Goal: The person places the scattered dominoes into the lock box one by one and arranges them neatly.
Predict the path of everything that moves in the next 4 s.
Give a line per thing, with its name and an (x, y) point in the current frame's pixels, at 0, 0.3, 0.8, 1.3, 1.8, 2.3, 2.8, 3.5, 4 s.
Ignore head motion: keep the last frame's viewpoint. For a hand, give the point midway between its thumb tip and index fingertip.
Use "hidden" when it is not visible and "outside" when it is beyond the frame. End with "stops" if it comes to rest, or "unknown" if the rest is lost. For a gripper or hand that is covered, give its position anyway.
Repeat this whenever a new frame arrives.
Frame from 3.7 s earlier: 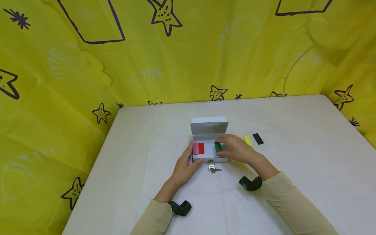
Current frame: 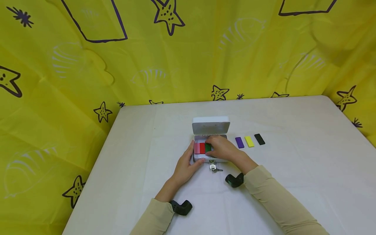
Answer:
right hand: (208, 151) (208, 151) (208, 151) (209, 150) (217, 146) (228, 144) (236, 145) (241, 146) (241, 145)

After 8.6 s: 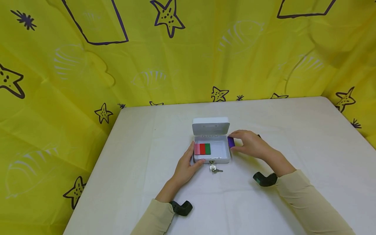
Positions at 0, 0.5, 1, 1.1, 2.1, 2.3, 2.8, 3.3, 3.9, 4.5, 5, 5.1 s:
purple domino: (231, 142) (227, 143) (223, 145) (222, 145) (215, 146) stops
right hand: (234, 144) (229, 145) (224, 146) (224, 146) (217, 148) (216, 148) (215, 149) stops

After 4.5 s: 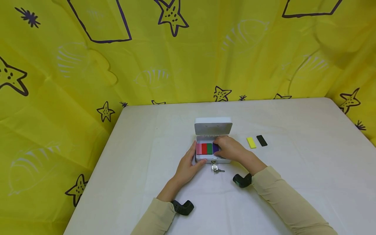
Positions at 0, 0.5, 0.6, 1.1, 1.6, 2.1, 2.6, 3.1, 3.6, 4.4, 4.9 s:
right hand: (216, 151) (216, 151) (216, 151) (215, 151) (215, 152) (216, 151) (220, 147) (225, 145) (232, 145) (240, 143) (244, 143)

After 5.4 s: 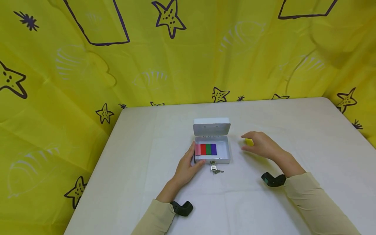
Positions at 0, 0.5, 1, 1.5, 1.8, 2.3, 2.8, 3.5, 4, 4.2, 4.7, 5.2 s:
yellow domino: (249, 142) (249, 142) (249, 142) (250, 143) (250, 142) (250, 143) (250, 143) (249, 143) (248, 144) (247, 144) (244, 144) (238, 143)

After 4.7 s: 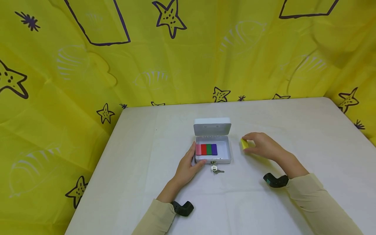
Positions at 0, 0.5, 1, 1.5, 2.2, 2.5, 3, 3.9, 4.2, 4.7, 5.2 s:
yellow domino: (244, 144) (239, 143) (234, 143) (230, 145) (226, 146) (224, 147) (222, 149) stops
right hand: (246, 146) (241, 145) (237, 145) (233, 147) (228, 147) (225, 149) (223, 151) stops

